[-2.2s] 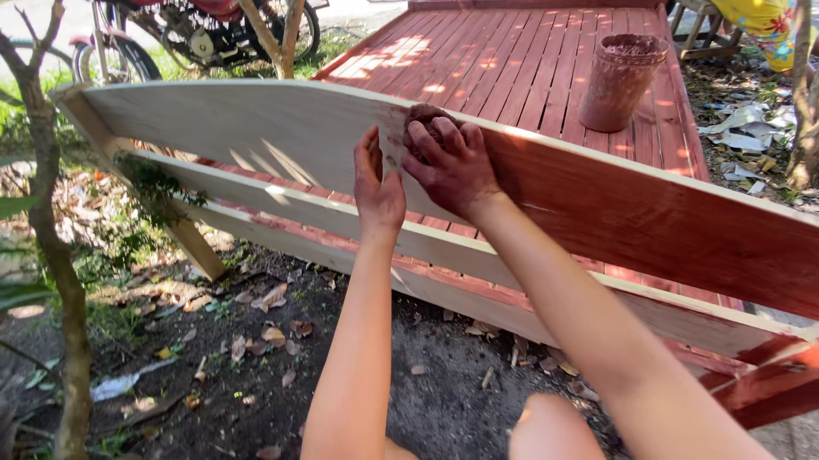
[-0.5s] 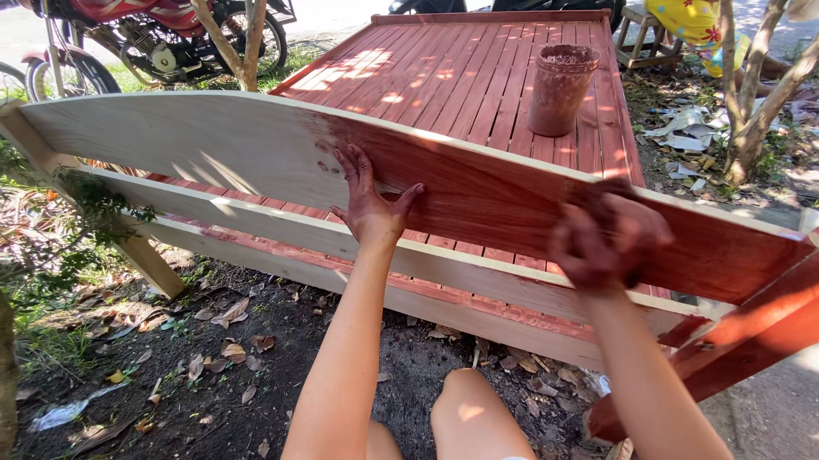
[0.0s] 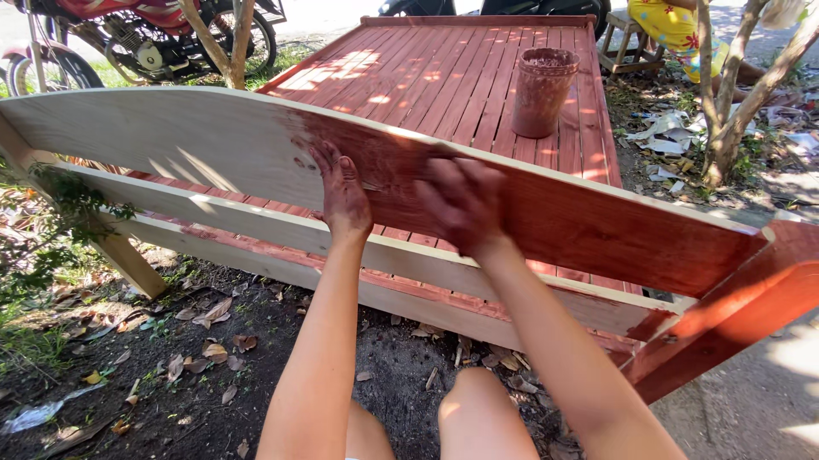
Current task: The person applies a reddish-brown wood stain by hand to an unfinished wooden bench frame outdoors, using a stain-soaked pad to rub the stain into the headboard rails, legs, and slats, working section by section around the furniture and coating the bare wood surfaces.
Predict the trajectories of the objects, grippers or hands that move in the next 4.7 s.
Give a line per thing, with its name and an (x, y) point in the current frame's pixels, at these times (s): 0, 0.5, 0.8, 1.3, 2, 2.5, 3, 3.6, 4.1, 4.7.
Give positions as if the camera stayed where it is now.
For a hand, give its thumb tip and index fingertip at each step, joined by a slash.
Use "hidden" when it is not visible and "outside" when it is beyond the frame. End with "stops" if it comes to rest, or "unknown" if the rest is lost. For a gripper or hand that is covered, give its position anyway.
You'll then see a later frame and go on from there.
stain-soaked reddish-brown rag: (456, 179) (677, 249) (595, 206) (362, 142) (367, 143) (302, 133) (259, 124) (166, 102) (276, 132) (225, 98)
left hand: (346, 156)/(326, 141) (342, 149)/(330, 139) (338, 152)/(333, 144) (318, 172)/(319, 139) (390, 134)/(342, 129) (325, 125)/(272, 129) (280, 115)/(229, 111) (181, 89)/(135, 87) (299, 128)/(263, 103) (237, 89)/(202, 67)
right hand: (427, 198)/(422, 189) (651, 237)/(663, 232) (557, 205)/(564, 195) (333, 177)/(319, 136) (395, 133)/(404, 130) (392, 124)/(402, 125) (390, 121)/(395, 116) (401, 130)/(406, 134) (392, 118)/(402, 129) (394, 118)/(382, 106)

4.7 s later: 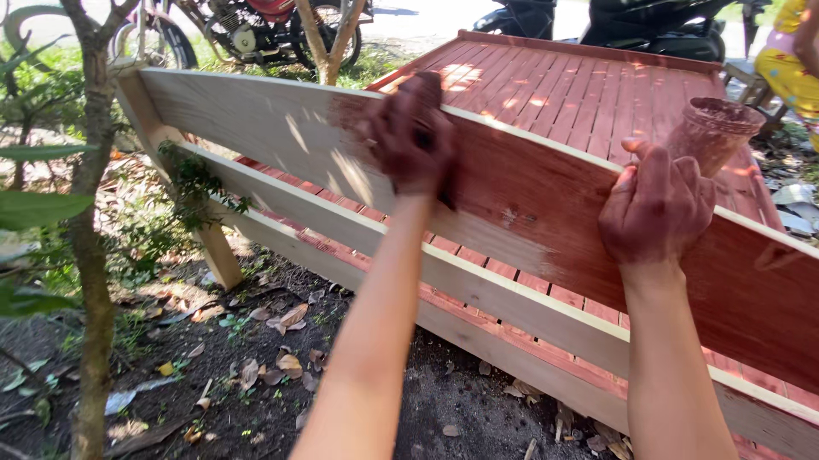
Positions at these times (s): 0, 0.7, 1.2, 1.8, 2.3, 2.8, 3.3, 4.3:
stain-soaked reddish-brown rag: (422, 118) (530, 244) (393, 194) (542, 231) (523, 244) (451, 237) (723, 291) (474, 195)
left hand: (437, 109)/(412, 81) (580, 267)/(587, 258) (409, 203)/(392, 183) (555, 243)/(555, 231) (533, 262)/(533, 243) (461, 244)/(453, 226) outside (484, 191)/(466, 173)
right hand: (639, 177)/(628, 160) (628, 175)/(614, 171) (626, 180)/(614, 176) (616, 173)/(610, 169) (626, 183)/(630, 172) (651, 225)/(670, 197) outside (724, 258)/(714, 245)

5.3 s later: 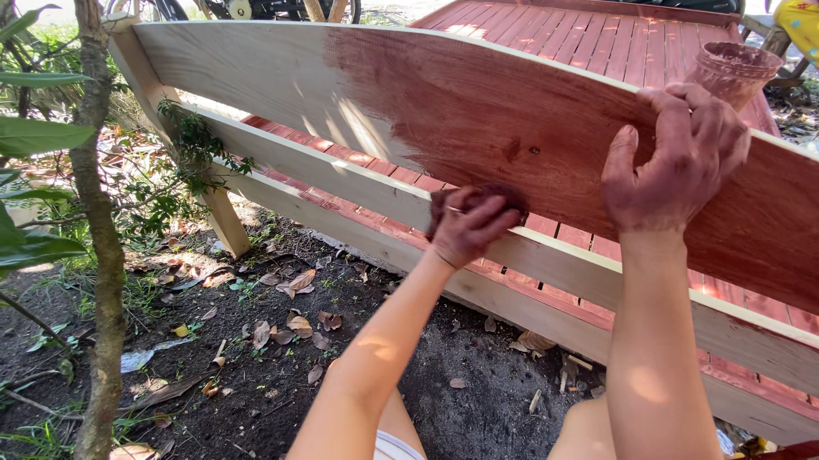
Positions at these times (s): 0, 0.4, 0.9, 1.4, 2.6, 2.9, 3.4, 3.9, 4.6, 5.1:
stain-soaked reddish-brown rag: (484, 206) (420, 188) (497, 200) (544, 200) (434, 114) (357, 81) (286, 61) (414, 132) (311, 134) (458, 189)
left hand: (495, 225)/(514, 212) (428, 204)/(437, 187) (501, 224)/(511, 212) (556, 218)/(572, 210) (442, 108)/(437, 87) (357, 64)/(340, 48) (288, 27)/(257, 34) (423, 147)/(414, 117) (307, 117)/(289, 116) (467, 199)/(454, 174)
right hand: (634, 149)/(640, 119) (587, 140)/(598, 106) (598, 138)/(619, 94) (659, 122)/(680, 81) (500, 119)/(501, 75) (452, 83)/(467, 33) (441, 97)/(467, 41) (437, 100)/(468, 46) (436, 102)/(470, 46) (440, 103)/(465, 41)

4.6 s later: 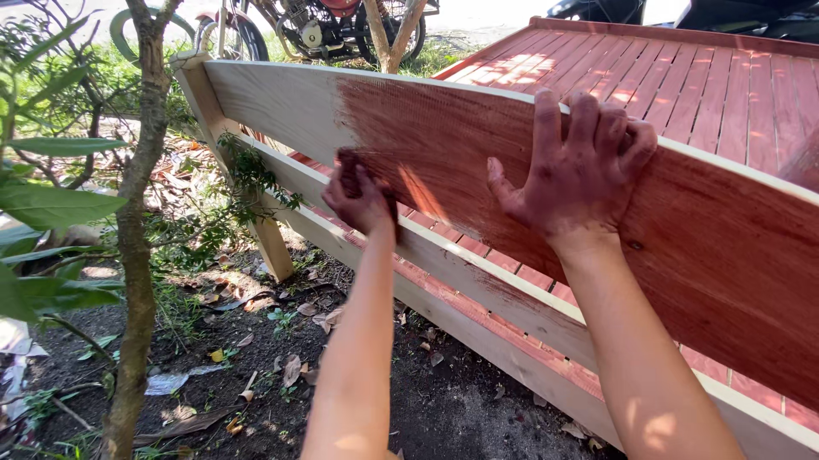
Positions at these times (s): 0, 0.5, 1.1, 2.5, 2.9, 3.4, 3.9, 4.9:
stain-soaked reddish-brown rag: (361, 179) (520, 259) (352, 172) (429, 214) (370, 123) (761, 205) (777, 141) (759, 225)
left hand: (358, 161)/(340, 160) (529, 270)/(517, 243) (339, 143)/(322, 147) (426, 210)/(421, 187) (377, 95)/(353, 88) (790, 235)/(777, 170) (655, 123)/(791, 63) (603, 201)/(594, 211)
right hand: (504, 164)/(553, 105) (509, 166)/(548, 98) (516, 166)/(551, 103) (503, 161)/(550, 109) (495, 162)/(535, 112) (814, 265)/(804, 229) (720, 129)/outside (715, 223)/(773, 183)

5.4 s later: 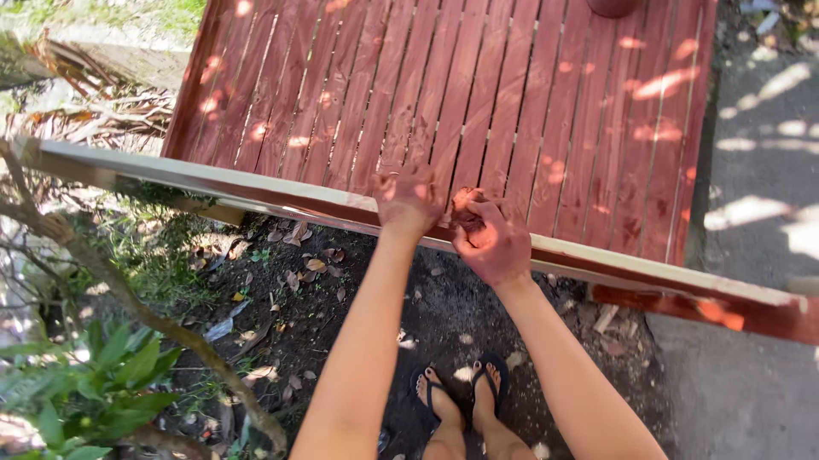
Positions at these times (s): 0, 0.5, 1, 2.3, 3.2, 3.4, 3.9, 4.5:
stain-soaked reddish-brown rag: (468, 211) (729, 281) (557, 255) (664, 294) (674, 298) (748, 317) (751, 313) (684, 296)
left hand: (437, 189)/(430, 180) (470, 209)/(459, 204) (475, 220)/(465, 213) (463, 236)/(457, 235) (478, 241)/(474, 240) (544, 280)/(545, 269) (567, 263)/(565, 255) (565, 255)/(566, 242)
right hand: (462, 229)/(474, 204) (708, 273)/(736, 269) (531, 246)/(567, 245) (635, 293)/(679, 296) (660, 299)/(697, 303) (734, 313)/(780, 324) (723, 310)/(772, 315) (666, 310)/(685, 291)

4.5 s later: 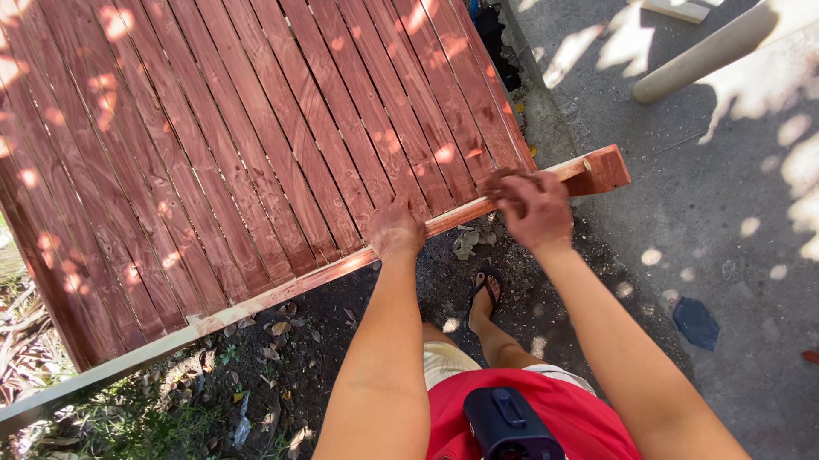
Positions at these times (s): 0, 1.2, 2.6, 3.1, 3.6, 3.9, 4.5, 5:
stain-soaked reddish-brown rag: (507, 187) (459, 206) (582, 203) (551, 211) (548, 200) (542, 203) (542, 203) (553, 211)
left hand: (409, 212)/(405, 199) (407, 205)/(406, 204) (484, 187)/(469, 185) (478, 193)/(463, 205) stops
right hand: (502, 206)/(505, 182) (460, 224)/(464, 200) (600, 178)/(608, 163) (572, 188)/(578, 182) (574, 176)/(581, 165) (567, 177)/(573, 164) (569, 180)/(573, 170) (579, 185)/(583, 173)

